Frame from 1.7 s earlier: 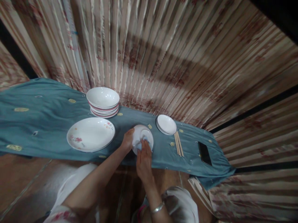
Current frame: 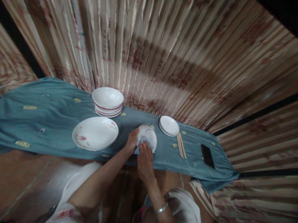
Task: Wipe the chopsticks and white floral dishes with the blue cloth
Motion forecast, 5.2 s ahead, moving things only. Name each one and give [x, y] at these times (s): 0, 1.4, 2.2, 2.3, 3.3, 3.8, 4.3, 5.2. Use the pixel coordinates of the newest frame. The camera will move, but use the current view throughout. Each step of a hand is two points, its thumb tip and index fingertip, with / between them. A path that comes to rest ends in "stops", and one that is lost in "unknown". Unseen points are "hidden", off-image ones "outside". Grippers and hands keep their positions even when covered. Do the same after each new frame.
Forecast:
blue cloth: [141, 143] [152, 147] [139, 139] [138, 138] [156, 145] [142, 151] [146, 142] [174, 145]
white shallow dish: hidden [146, 140] [146, 139] [147, 138] [148, 139] [148, 139] [151, 137] [156, 143]
right hand: [140, 155]/[140, 142] [150, 151]/[157, 144] [140, 150]/[138, 138] [140, 144]/[137, 133] [154, 148]/[158, 141] [140, 156]/[148, 146] [147, 150]/[147, 136] [169, 144]/[168, 142]

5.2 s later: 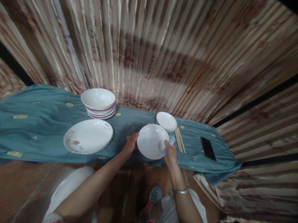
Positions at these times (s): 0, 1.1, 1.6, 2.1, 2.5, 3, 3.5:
blue cloth: [171, 141] [154, 141] [154, 138] [140, 134] [148, 154] [169, 144] hidden
white shallow dish: [153, 141] [148, 142] [148, 142] [153, 142] [151, 141] [151, 141] [161, 127]
left hand: [139, 133]/[141, 133] [142, 140]/[140, 140] [140, 139]/[137, 134] [140, 141]/[137, 135] [141, 140]/[138, 134] [141, 138]/[138, 132] [154, 128]/[149, 123]
right hand: [165, 140]/[165, 139] [153, 143]/[155, 136] [157, 139]/[153, 139] [142, 138]/[140, 131] [148, 153]/[143, 152] [171, 147]/[168, 147] unknown

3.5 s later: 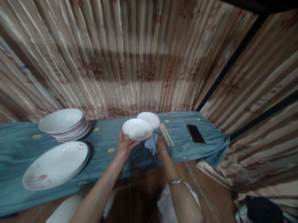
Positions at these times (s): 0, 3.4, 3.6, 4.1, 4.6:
blue cloth: hidden hidden [90, 179] [125, 158] [130, 151]
white shallow dish: [137, 129] [149, 121] stops
white plate with pink flowers: [56, 165] [58, 167] [56, 168] [97, 151] [125, 151]
left hand: [130, 133]/[125, 129] [38, 177]/[31, 171] [38, 177]/[25, 172] [87, 158]/[75, 149] [115, 151]/[108, 145]

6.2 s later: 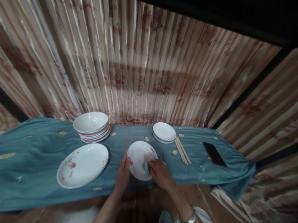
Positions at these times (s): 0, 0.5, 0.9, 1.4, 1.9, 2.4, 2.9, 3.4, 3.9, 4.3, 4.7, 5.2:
blue cloth: [147, 166] [132, 172] [131, 149] [145, 152] [141, 162] [136, 177] [133, 156] [146, 167] [133, 179] [134, 160] [146, 164] [138, 177]
left hand: [129, 156]/[127, 150] [127, 155]/[129, 149] [131, 159]/[129, 151] [130, 162]/[127, 153] [127, 160]/[126, 152] [126, 159]/[126, 151] [128, 160]/[127, 152] [129, 159]/[127, 151] [129, 159]/[129, 150] [132, 159]/[129, 151] [132, 158]/[129, 151] [131, 156]/[130, 149]
right hand: [152, 169]/[146, 166] [135, 173]/[126, 170] [134, 155]/[130, 144] [149, 155]/[146, 145] unknown

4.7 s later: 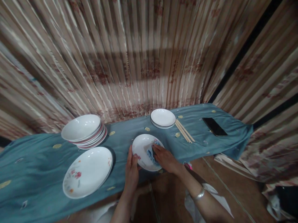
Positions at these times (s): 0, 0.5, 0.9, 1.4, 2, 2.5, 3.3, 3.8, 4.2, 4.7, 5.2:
blue cloth: [152, 154] [146, 169] [139, 156] [142, 146] [156, 154] [153, 174] [133, 145] [150, 138] [160, 150] [155, 164] [133, 162]
left hand: [136, 152]/[131, 146] [134, 151]/[132, 144] [134, 151]/[134, 144] [138, 152]/[135, 144] [140, 152]/[134, 144] [137, 152]/[133, 145] [140, 155]/[139, 153] [139, 157]/[135, 146] [137, 158]/[132, 147] [132, 157]/[128, 147] [126, 154]/[129, 148]
right hand: [154, 155]/[150, 147] [150, 170]/[142, 166] [142, 162]/[134, 149] [144, 148]/[142, 137] [159, 155]/[156, 149] [155, 172]/[151, 168] [138, 150]/[130, 143] [153, 137]/[152, 137] [165, 150]/[164, 146] [159, 163]/[157, 158] [137, 165]/[134, 161]

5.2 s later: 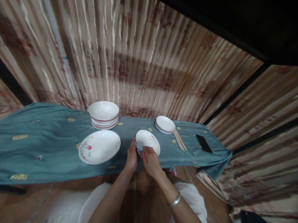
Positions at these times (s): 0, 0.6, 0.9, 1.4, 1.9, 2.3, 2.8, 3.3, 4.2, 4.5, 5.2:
blue cloth: [139, 149] [138, 136] [146, 139] [146, 153] [141, 143] [146, 141] [148, 151] [150, 152] [171, 134] [170, 132] [147, 131]
white plate with pink flowers: [148, 143] [149, 143] [147, 143] [148, 142] [149, 141] [148, 144] [148, 142] [149, 143] [150, 142] [147, 135] [151, 138]
left hand: [136, 141]/[136, 138] [141, 143]/[136, 137] [141, 143]/[136, 137] [143, 143]/[137, 137] [141, 141]/[138, 136] [143, 142]/[138, 136] [143, 141]/[138, 135] [143, 142]/[139, 136] [149, 149]/[148, 147] [144, 137]/[142, 140] [143, 136]/[143, 141]
right hand: [142, 151]/[140, 149] [142, 138]/[140, 139] [150, 140]/[148, 141] [149, 154]/[146, 156] [144, 145]/[140, 144] [148, 140]/[146, 139] [149, 154]/[148, 155] [150, 157]/[148, 154] [171, 134]/[169, 131] [170, 134]/[170, 129] [149, 134]/[147, 127]

